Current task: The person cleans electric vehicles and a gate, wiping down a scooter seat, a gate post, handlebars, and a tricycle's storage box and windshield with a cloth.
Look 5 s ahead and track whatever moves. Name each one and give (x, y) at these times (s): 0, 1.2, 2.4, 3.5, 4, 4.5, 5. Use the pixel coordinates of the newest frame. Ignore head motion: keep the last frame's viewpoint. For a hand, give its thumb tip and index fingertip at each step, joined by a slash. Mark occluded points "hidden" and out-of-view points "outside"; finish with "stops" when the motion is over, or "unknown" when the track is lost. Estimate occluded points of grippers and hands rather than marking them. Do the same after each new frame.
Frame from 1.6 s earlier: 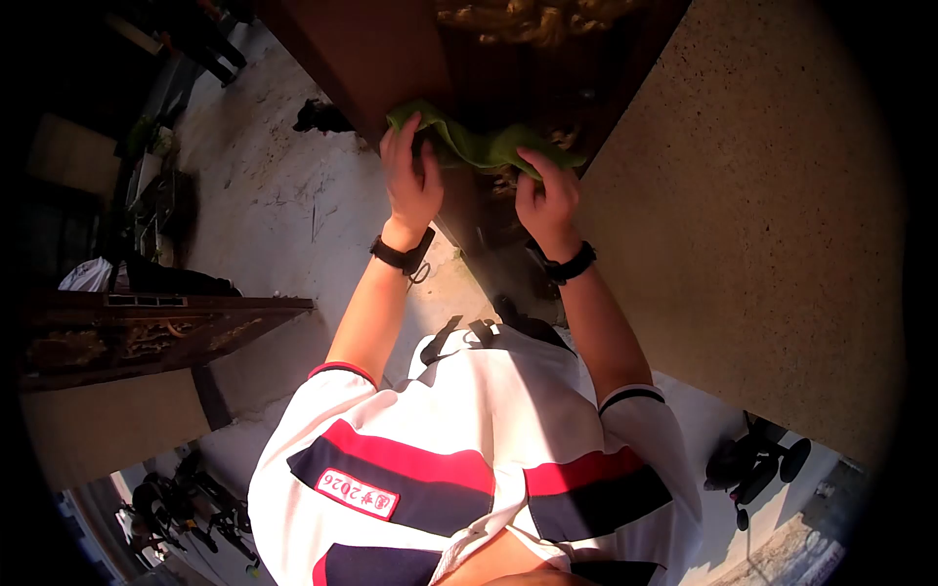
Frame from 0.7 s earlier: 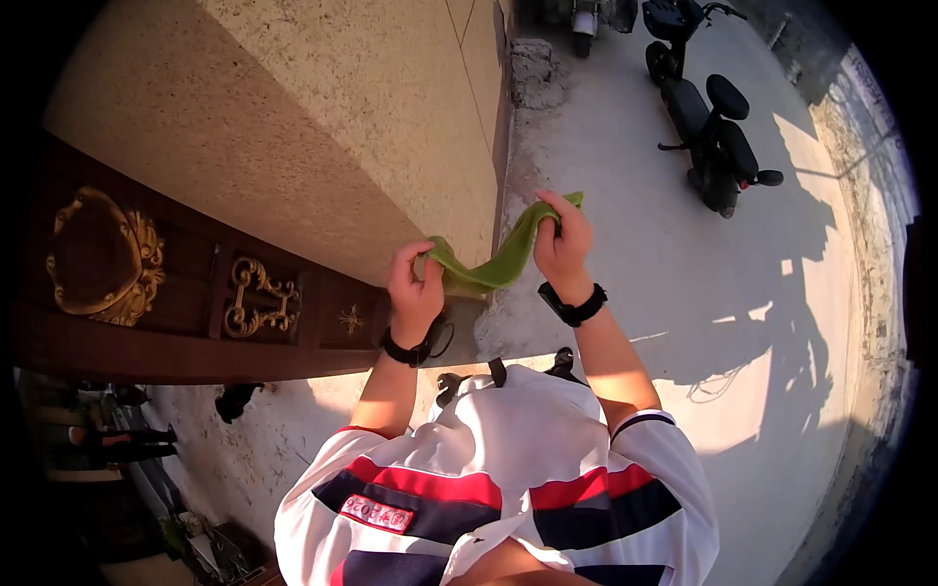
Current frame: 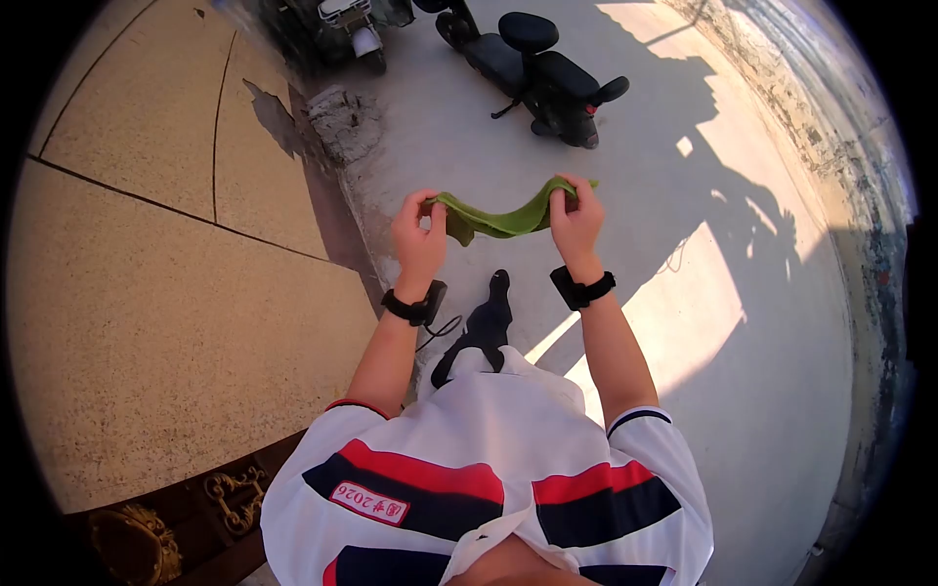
green cleaning cloth: (501, 221) (598, 69) (596, 69) (603, 78) (597, 60) (554, 36) (529, 29)
left hand: (440, 203)/(435, 195) (565, 49)/(563, 47) (569, 46)/(569, 49) (587, 63)/(587, 63) (571, 42)/(569, 43) (524, 24)/(521, 25) (500, 17)/(494, 16)
right hand: (557, 188)/(558, 178) (633, 83)/(637, 85) (625, 78)/(624, 78) (606, 92)/(631, 89) (617, 76)/(623, 74) (584, 45)/(590, 45) (568, 41)/(569, 43)

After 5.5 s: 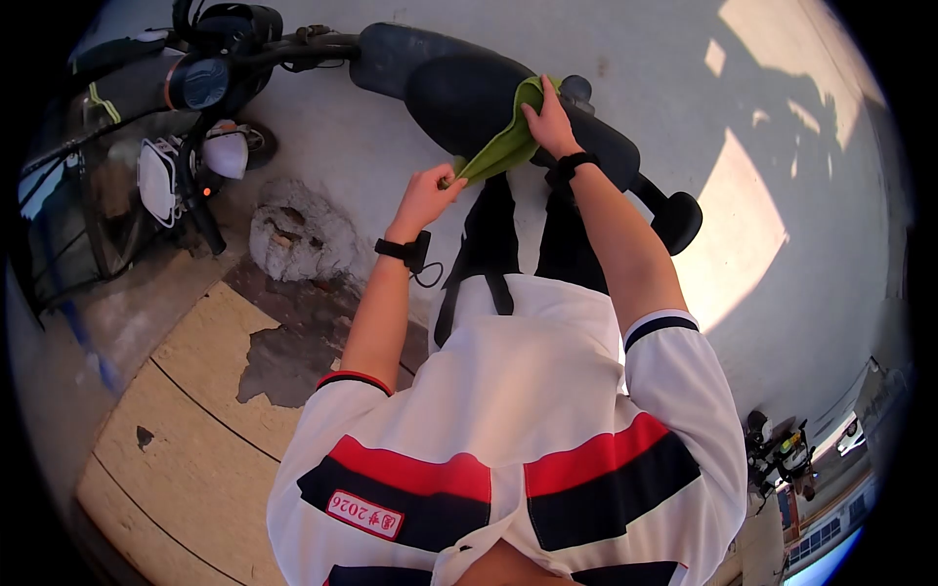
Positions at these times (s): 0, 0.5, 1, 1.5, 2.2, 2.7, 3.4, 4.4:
green cleaning cloth: (507, 144) (499, 147) (493, 152) (506, 169) (577, 145) (559, 166) (499, 170) (247, 293)
left hand: (464, 181)/(446, 188) (446, 169)/(434, 175) (439, 166)/(427, 168) (470, 163)/(460, 158) (542, 146)/(555, 123) (514, 193)/(515, 175) (423, 215)/(417, 206) (255, 335)/(253, 330)
right hand: (523, 104)/(546, 75) (523, 121)/(554, 104) (526, 143)/(545, 131) (550, 171)/(548, 160) (619, 182)/(617, 174) (619, 173)/(616, 165) (575, 131)/(567, 119) (233, 242)/(219, 233)

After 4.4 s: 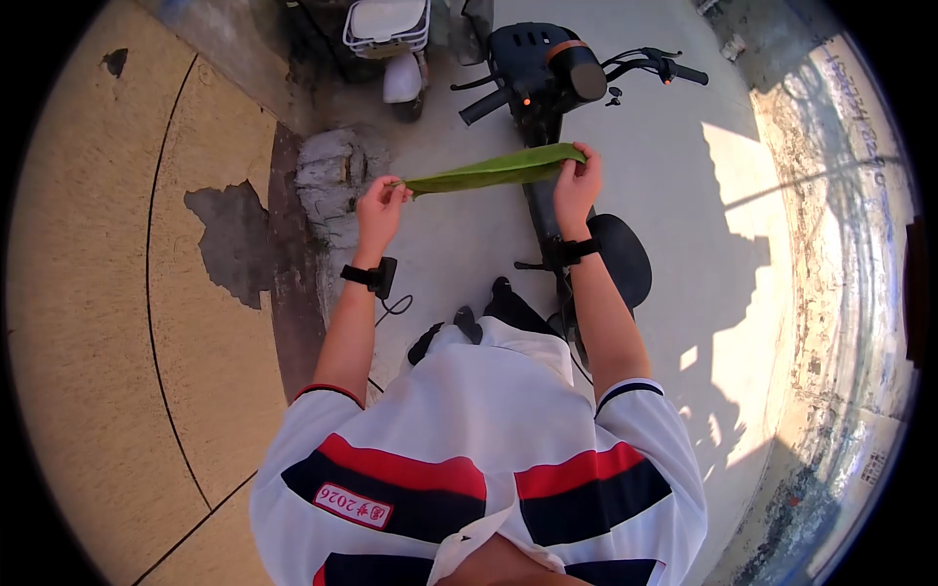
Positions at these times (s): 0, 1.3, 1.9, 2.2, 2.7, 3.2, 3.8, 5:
green cleaning cloth: (494, 170) (496, 94) (501, 86) (509, 88) (500, 89) (518, 82) (523, 83) (495, 81)
left hand: (401, 185)/(400, 181) (459, 93)/(453, 77) (482, 86)/(492, 69) (477, 93)/(487, 85) (466, 61)/(465, 57) (511, 89)/(504, 62) (511, 98)/(519, 70) (468, 92)/(467, 80)
right hand: (572, 157)/(575, 144) (521, 67)/(511, 57) (524, 79)/(525, 65) (538, 79)/(548, 66) (559, 75)/(553, 73) (540, 66)/(541, 59) (541, 67)/(540, 59) (495, 77)/(493, 64)

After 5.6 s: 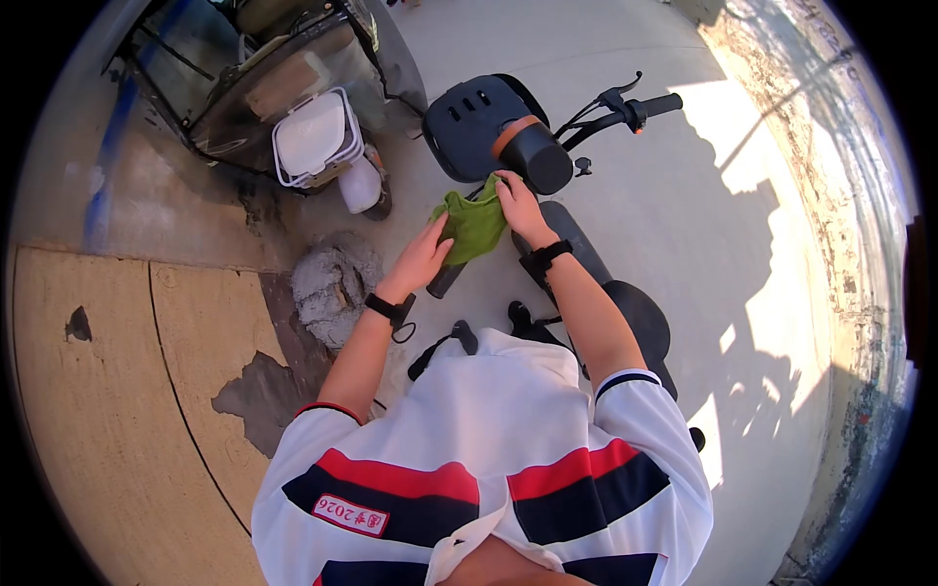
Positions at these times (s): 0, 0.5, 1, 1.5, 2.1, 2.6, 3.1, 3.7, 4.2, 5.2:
green cleaning cloth: (473, 223) (470, 222) (456, 218) (475, 222) (463, 227) (451, 219) (448, 232) (448, 237) (449, 234) (454, 231)
left hand: (449, 242)/(444, 212) (442, 248)/(433, 228) (434, 237)/(430, 240) (452, 227)/(449, 210) (438, 256)/(429, 234) (432, 251)/(425, 238) (424, 255)/(419, 245) (428, 259)/(422, 243) (432, 252)/(429, 234) (437, 251)/(441, 228)
right hand: (498, 184)/(497, 173) (493, 183)/(491, 172) (453, 239)/(442, 236) (487, 200)/(493, 182) (486, 193)/(482, 180) (454, 234)/(439, 228) (460, 222)/(458, 203) (469, 223)/(462, 211) (463, 223)/(457, 206) (460, 214)/(461, 192)

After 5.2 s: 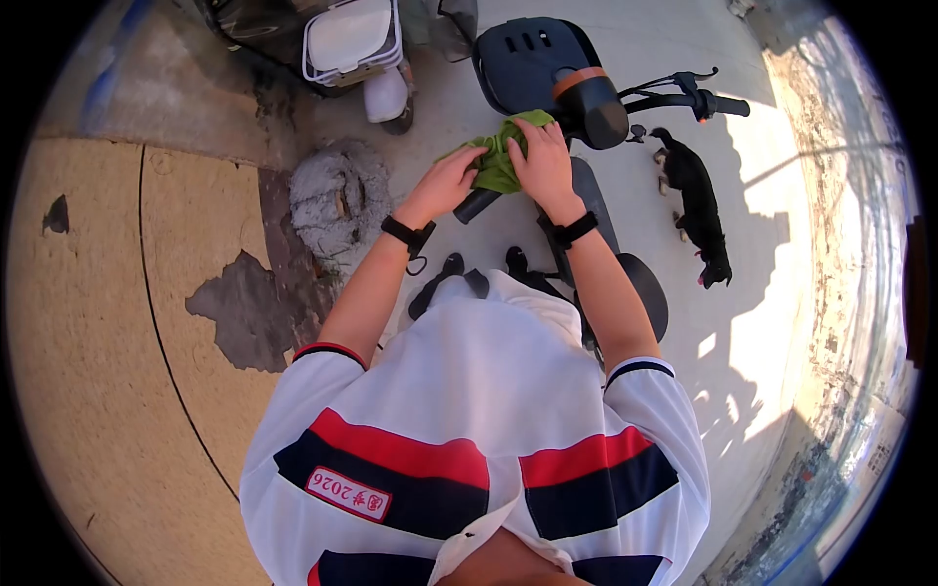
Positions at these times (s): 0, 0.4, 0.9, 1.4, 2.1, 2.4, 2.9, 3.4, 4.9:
green cleaning cloth: (500, 157) (501, 157) (501, 156) (523, 161) (506, 161) (518, 157) (517, 155) (522, 149) (476, 174)
left hand: (475, 173)/(485, 150) (462, 174)/(462, 156) (472, 169)/(479, 151) (487, 169)/(490, 141) (458, 174)/(455, 160) (480, 172)/(484, 151) (475, 170)/(476, 156) (492, 173)/(494, 146) (437, 204)/(439, 174)
right hand: (512, 140)/(518, 119) (524, 144)/(518, 123) (522, 153)/(517, 130) (564, 162)/(566, 134) (534, 163)/(540, 137) (539, 160)/(562, 138) (538, 154)/(548, 128) (554, 125)/(557, 115) (506, 171)/(506, 145)

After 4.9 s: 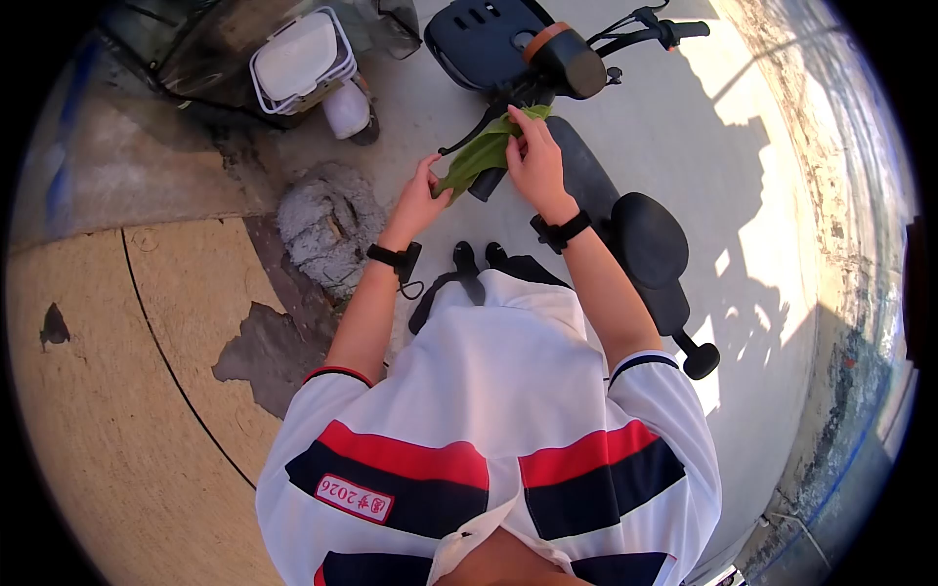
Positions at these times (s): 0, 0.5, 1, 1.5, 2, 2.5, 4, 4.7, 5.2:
green cleaning cloth: (482, 151) (480, 175) (416, 204) (292, 181) (264, 131) (265, 90) (294, 69) (302, 61) (294, 61)
left hand: (449, 192)/(441, 162) (440, 213)/(435, 202) (371, 215)/(360, 207) (271, 225)/(261, 212) (238, 176)/(237, 175) (221, 130)/(219, 127) (274, 96)/(266, 84) (291, 90)/(290, 76) (292, 90)/(291, 79)
right hand: (514, 138)/(508, 113) (513, 153)/(512, 142) (444, 180)/(438, 174) (337, 140)/(323, 118) (304, 81)/(298, 63) (313, 40)/(313, 38) (317, 37)/(319, 27) (312, 49)/(305, 30) (294, 74)/(276, 72)

